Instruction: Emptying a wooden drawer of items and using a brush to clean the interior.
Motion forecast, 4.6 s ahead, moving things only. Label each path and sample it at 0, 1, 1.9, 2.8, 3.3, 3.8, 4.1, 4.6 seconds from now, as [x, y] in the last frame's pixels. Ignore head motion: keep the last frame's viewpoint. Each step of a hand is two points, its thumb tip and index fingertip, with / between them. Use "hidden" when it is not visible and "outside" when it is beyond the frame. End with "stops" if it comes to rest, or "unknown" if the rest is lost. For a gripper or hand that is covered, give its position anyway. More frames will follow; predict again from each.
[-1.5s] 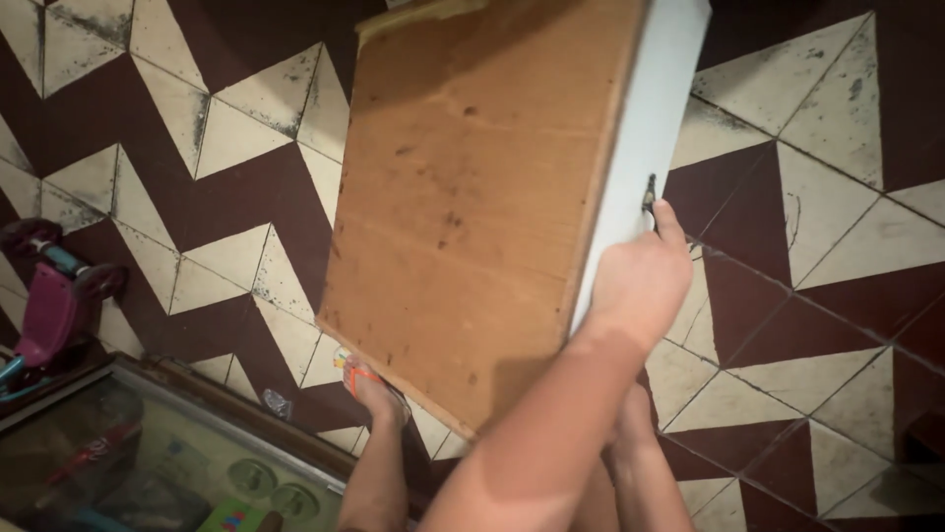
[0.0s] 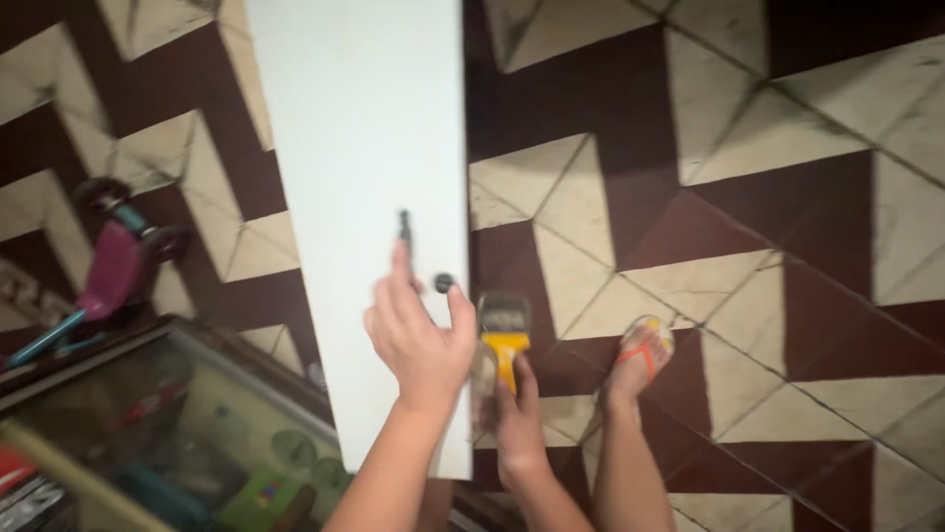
wooden drawer with white front: [376, 207] [203, 226] [191, 205] [192, 192] [202, 207] [215, 215] [219, 228] [241, 232]
yellow-handled paintbrush: [505, 343] [416, 288] [419, 200] [433, 109] [444, 112] [453, 144] [441, 205] [417, 327]
left hand: [449, 291]/[397, 244] [251, 256]/[162, 232] [240, 245]/[173, 223] [230, 254]/[164, 226] [253, 258]/[182, 229] [263, 248]/[181, 226] [277, 259]/[203, 228] [275, 250]/[184, 222]
right hand: [502, 385]/[513, 358] [427, 298]/[432, 300] [421, 210]/[443, 201] [425, 124]/[448, 144] [443, 125]/[456, 136] [453, 177]/[465, 173] [412, 308]/[433, 312] [443, 327]/[448, 318]

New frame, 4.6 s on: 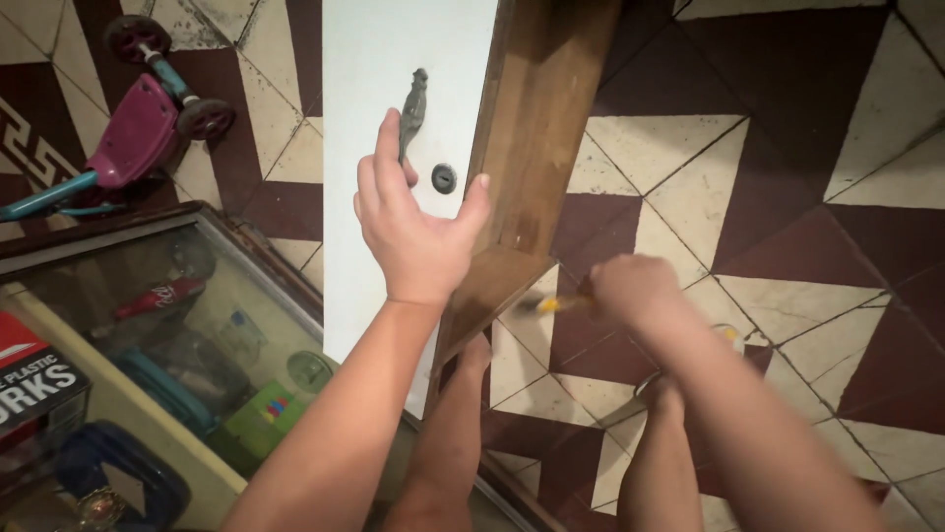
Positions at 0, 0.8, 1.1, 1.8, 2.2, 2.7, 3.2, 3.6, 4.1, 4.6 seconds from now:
wooden drawer with white front: [450, 148] [461, 126] [516, 182] [526, 199] [523, 183] [535, 180] [540, 173] [545, 177] [540, 185] [538, 187]
yellow-handled paintbrush: [558, 303] [640, 264] [632, 171] [520, 124] [524, 105] [504, 132] [502, 141] [513, 137] [528, 134] [491, 170]
left hand: [476, 181]/[391, 115] [542, 203]/[460, 145] [526, 217]/[538, 193] [536, 209]/[549, 193] [537, 191]/[534, 182] [541, 210]/[541, 203] [539, 216]/[534, 207] [544, 219]/[542, 209] [537, 218]/[544, 205] [502, 257]/[507, 237]
right hand: [597, 311]/[599, 300] [657, 353]/[653, 362] [596, 290]/[586, 267] [541, 235]/[545, 186] [575, 188]/[579, 166] [567, 182]/[591, 173] [597, 183]/[591, 175] [626, 190]/[626, 181] [629, 180]/[612, 181] [591, 165]/[564, 187]

